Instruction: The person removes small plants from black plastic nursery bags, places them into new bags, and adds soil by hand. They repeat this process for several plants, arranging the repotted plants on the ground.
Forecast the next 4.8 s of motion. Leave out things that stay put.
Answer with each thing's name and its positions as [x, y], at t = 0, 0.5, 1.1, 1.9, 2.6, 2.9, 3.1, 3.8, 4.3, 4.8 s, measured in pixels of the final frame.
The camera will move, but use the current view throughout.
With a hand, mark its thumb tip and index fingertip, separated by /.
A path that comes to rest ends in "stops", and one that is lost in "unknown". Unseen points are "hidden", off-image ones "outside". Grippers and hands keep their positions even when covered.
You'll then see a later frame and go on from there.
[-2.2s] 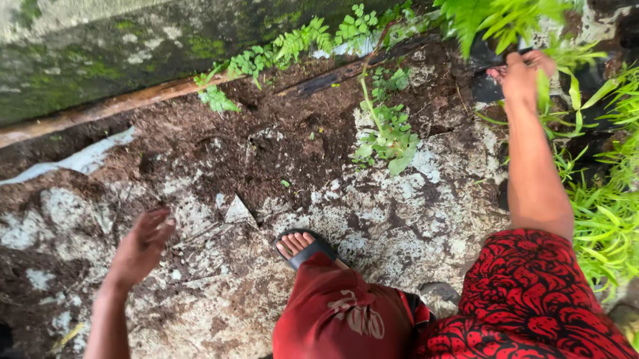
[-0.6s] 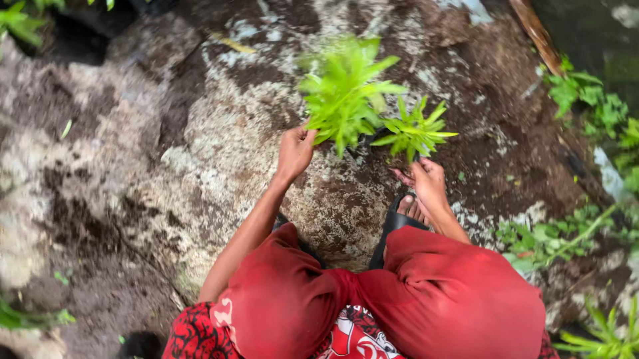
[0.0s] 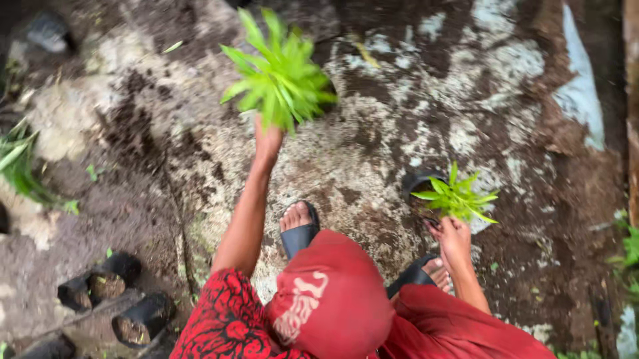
bushy plant in black nursery bag: [285, 80] [227, 17] [216, 9] stops
small leafy plant in black nursery bag: [447, 194] [440, 173] [392, 164] [274, 12] hidden hidden hidden hidden hidden hidden
left hand: [280, 105]/[286, 119] [220, 30]/[236, 35] [288, 100]/[300, 117] [288, 24]/[300, 42] [431, 148]/[431, 144] [491, 226]/[496, 215] [510, 246]/[508, 238] [446, 213]/[444, 203] [439, 199]/[437, 185] [446, 197]/[446, 186]
right hand: [441, 207]/[436, 216] [446, 191]/[439, 194] [403, 184]/[397, 191] [420, 191]/[411, 198] [465, 208]/[461, 199] [530, 321]/[529, 313] outside outside outside outside

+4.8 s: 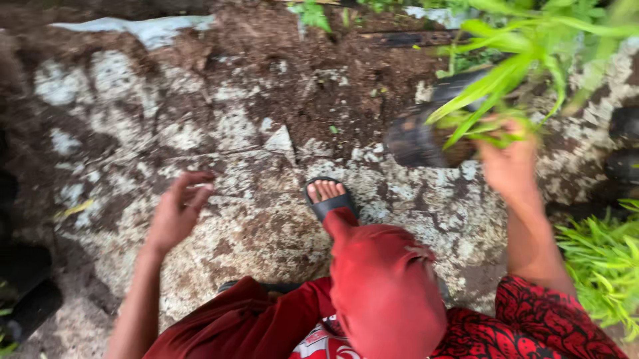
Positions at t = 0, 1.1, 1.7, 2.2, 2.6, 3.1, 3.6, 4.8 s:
small narrow-leaved seedling in black nursery bag: [444, 138] [182, 235] [157, 270] [112, 262] outside [5, 223] [11, 216] [11, 216]
leggy long-leaved plant in black nursery bag: [484, 85] [176, 176] [183, 178] [69, 187] outside outside outside outside
left hand: [211, 188]/[210, 177] [195, 240]/[188, 234] [172, 277]/[181, 289] [125, 272]/[143, 263] [8, 233]/[37, 231] [25, 239]/[42, 236] [47, 216]/[69, 211] [89, 208]/[94, 193]
right hand: [477, 137]/[486, 125] [223, 180]/[216, 168] [193, 164]/[201, 167] [90, 176]/[88, 186] outside [2, 193]/[9, 200] outside [7, 151]/[10, 159]

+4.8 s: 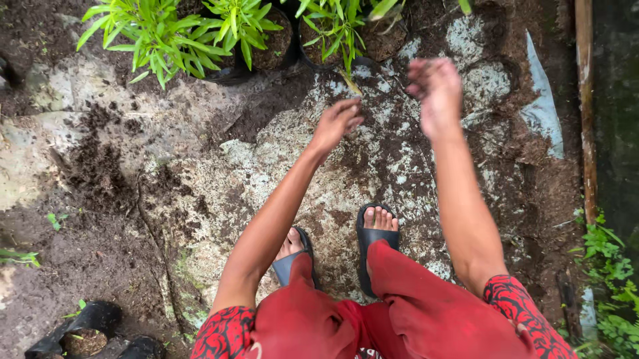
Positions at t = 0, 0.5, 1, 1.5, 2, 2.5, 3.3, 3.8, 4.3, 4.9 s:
long-stemmed weed with red flower: outside outside outside outside outside outside outside [516, 344] [573, 335] [590, 293]
left hand: [356, 104]/[359, 93] [308, 167]/[317, 158] [310, 167]/[320, 159] [316, 174]/[325, 165] [318, 179]/[327, 171] [369, 155]/[377, 135] [472, 233]/[477, 225] [496, 310]/[496, 295] [459, 285]/[455, 275] [452, 266]/[447, 258]

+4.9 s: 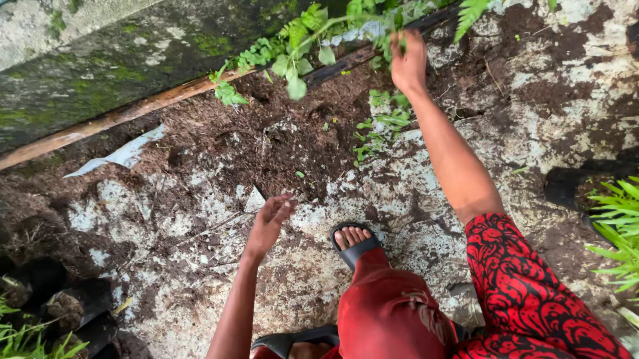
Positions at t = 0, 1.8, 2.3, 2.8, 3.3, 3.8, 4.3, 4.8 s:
long-stemmed weed with red flower: [319, 40] [379, 26] [299, 107] [290, 102] [306, 145] [302, 124] [313, 122] [358, 138]
left hand: [285, 206]/[290, 198] [300, 207]/[301, 200] [313, 204]/[310, 197] [312, 213]/[311, 207] [310, 209]/[309, 202] [307, 213]/[306, 207] [310, 212]/[308, 205] [329, 210]/[326, 192]
right hand: [388, 31]/[384, 23] outside [331, 95]/[315, 88] [292, 60]/[269, 46] [289, 72]/[272, 57] [313, 59]/[294, 42] [328, 85]/[322, 79] [374, 107]/[371, 100]

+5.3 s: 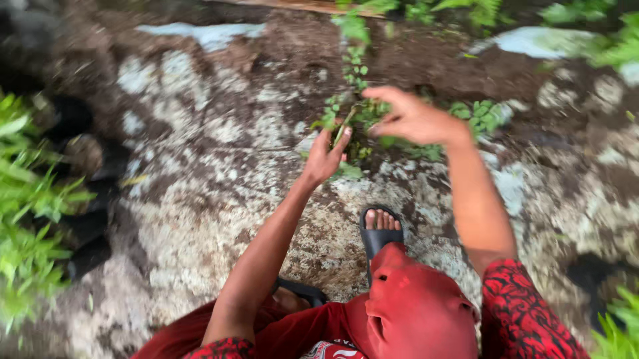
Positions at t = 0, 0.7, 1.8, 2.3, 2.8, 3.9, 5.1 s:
long-stemmed weed with red flower: [349, 130] [312, 127] [334, 118] [334, 117] [348, 114] [353, 122] [383, 105]
bunch of fern fronds and leafy weeds: [619, 45] hidden hidden hidden hidden outside outside
left hand: [351, 131]/[348, 126] [313, 142]/[308, 142] [341, 127]/[334, 124] [343, 126]/[337, 123] [363, 123]/[353, 111] [353, 144]/[349, 147] [384, 137]/[375, 145]
right hand: [375, 131]/[365, 95] outside [450, 3]/[453, 2] outside unknown

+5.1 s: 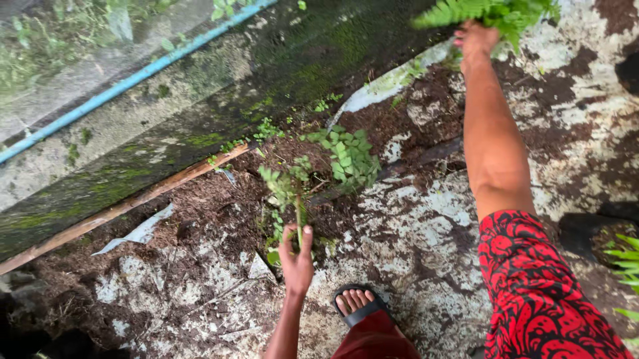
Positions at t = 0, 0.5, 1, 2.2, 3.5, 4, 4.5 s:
long-stemmed weed with red flower: [292, 204] [285, 221] [291, 217] [285, 225] [212, 331] outside outside
bunch of fern fronds and leafy weeds: [489, 14] [501, 31] outside [517, 99] [135, 354] outside hidden
left hand: [306, 230]/[307, 237] [293, 237]/[298, 241] [301, 235]/[304, 242] [296, 241]/[297, 244] outside/[144, 353] outside unknown
right hand: [474, 6]/[475, 3] [480, 19]/[476, 16] outside [471, 103]/[465, 113] [176, 350]/[161, 343] outside [249, 284]/[258, 279]

